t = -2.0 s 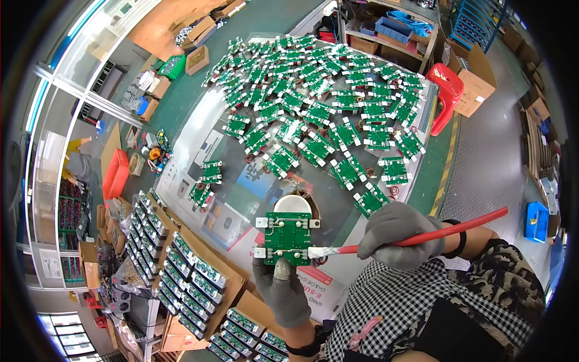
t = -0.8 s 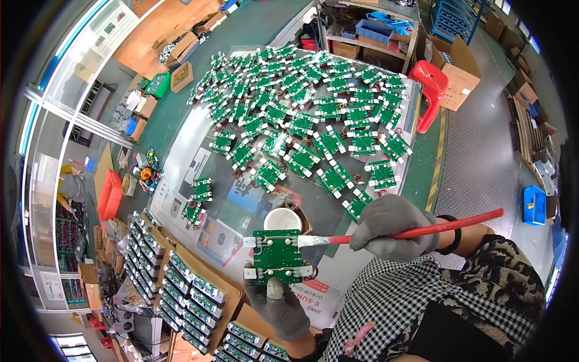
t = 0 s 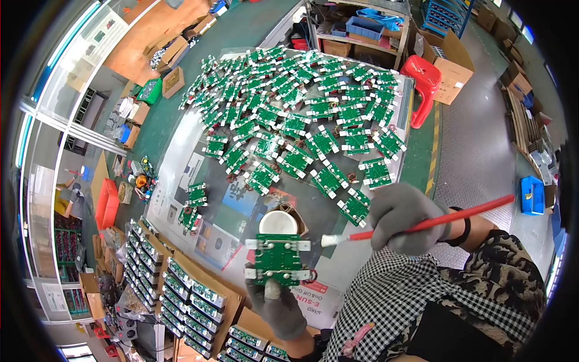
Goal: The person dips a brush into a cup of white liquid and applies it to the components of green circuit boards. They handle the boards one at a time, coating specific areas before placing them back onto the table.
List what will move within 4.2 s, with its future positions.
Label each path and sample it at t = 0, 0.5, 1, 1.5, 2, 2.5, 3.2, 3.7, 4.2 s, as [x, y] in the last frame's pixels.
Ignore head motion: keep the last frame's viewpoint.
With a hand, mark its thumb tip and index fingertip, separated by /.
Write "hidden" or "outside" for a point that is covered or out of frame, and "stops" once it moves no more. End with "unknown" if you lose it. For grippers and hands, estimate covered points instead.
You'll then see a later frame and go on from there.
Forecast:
red-handled brush: [418, 226] [416, 205] [371, 179] [328, 174] [310, 198] [287, 195] [340, 230] [346, 228] [352, 237]
green circuit board: [278, 260] [325, 224] [320, 232] stops
green circuit board: [196, 195] [196, 195] [196, 195] [196, 195] [208, 215] [229, 281] [283, 296] [291, 298] [283, 295]
left hand: [274, 281]/[258, 260] [325, 235]/[320, 229] [280, 265]/[278, 260] [192, 199]/[193, 206] [206, 224]/[206, 222] [218, 286]/[218, 275] [268, 289]/[275, 273] [277, 290]/[283, 275] [267, 289]/[274, 273]
right hand: [391, 239]/[384, 243] [401, 220]/[390, 222] [365, 191]/[355, 192] [327, 180]/[317, 185] [295, 208]/[293, 211] [279, 209]/[281, 216] [316, 253]/[308, 258] [323, 257]/[317, 260] [329, 267]/[324, 269]

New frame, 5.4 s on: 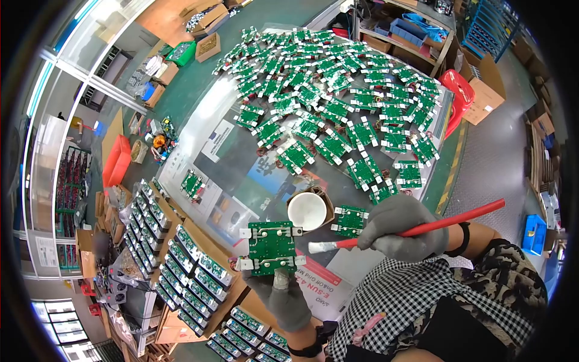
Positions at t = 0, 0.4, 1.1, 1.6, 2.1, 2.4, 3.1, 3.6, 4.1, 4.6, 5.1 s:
red-handled brush: [407, 232] [405, 215] [385, 172] [364, 155] [352, 171] [331, 182] [318, 258] [320, 251] [337, 189] [333, 182] [360, 189]
green circuit board: [271, 248] [273, 250] [250, 179] [256, 163] stops
green circuit board: [192, 184] [192, 184] [192, 184] [192, 184] [203, 186] [226, 226] [265, 291] [265, 284] [259, 274] [269, 265] [308, 287]
left hand: [282, 272]/[253, 255] [281, 274]/[251, 254] [250, 188]/[237, 182] [201, 186]/[198, 199] [206, 194]/[198, 200] [234, 240]/[226, 234] [273, 300]/[262, 295] [272, 299]/[260, 293] [253, 290]/[251, 277] [261, 281]/[253, 269] [284, 282]/[292, 259]
right hand: [380, 242]/[368, 244] [374, 226]/[363, 230] [369, 181]/[358, 186] [360, 159]/[350, 166] [341, 177]/[334, 178] [319, 192]/[307, 193] [295, 264]/[294, 259] [297, 258]/[297, 252] [321, 205]/[320, 207] [318, 194]/[317, 203] [346, 206]/[338, 216]

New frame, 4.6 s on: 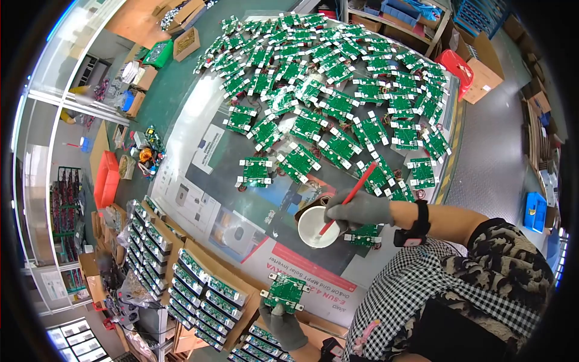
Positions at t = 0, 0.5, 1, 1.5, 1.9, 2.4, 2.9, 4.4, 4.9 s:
red-handled brush: [348, 198] [406, 315] outside outside outside [474, 340] hidden [492, 265] [471, 230]
green circuit board: [286, 292] [334, 318] [348, 326] [345, 325] [343, 322] [336, 321] [303, 294] [267, 214] [276, 189]
left hand: [280, 307]/[268, 292] [307, 317]/[311, 287] [327, 321]/[334, 293] [326, 320]/[331, 292] [321, 320]/[325, 290] [313, 323]/[311, 293] [305, 319]/[282, 302] [267, 224]/[259, 213] [278, 222]/[267, 219]
right hand: [332, 214]/[331, 222] [378, 253]/[367, 259] [403, 293]/[392, 294] [409, 286]/[397, 289] [409, 291]/[399, 291] [409, 278]/[400, 279] [408, 308]/[395, 310] [433, 218]/[419, 222] [423, 199]/[409, 192]

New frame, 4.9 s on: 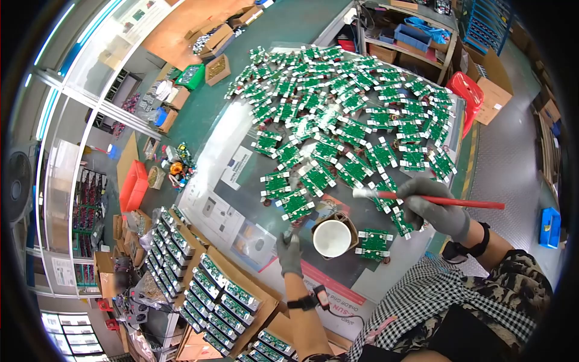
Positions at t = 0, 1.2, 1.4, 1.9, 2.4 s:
red-handled brush: [429, 200] [287, 235] [253, 257] stops
white cup in cardboard holder: [332, 238] [303, 259] [285, 271] stops
left hand: [296, 236]/[286, 233] [306, 267]/[312, 262] [295, 280]/[300, 272] [364, 257]/[371, 252] [359, 258]/[360, 253]
right hand: [415, 202]/[403, 198] [394, 221]/[382, 217] [436, 218]/[426, 211] [470, 234]/[464, 228] [513, 176]/[509, 171]

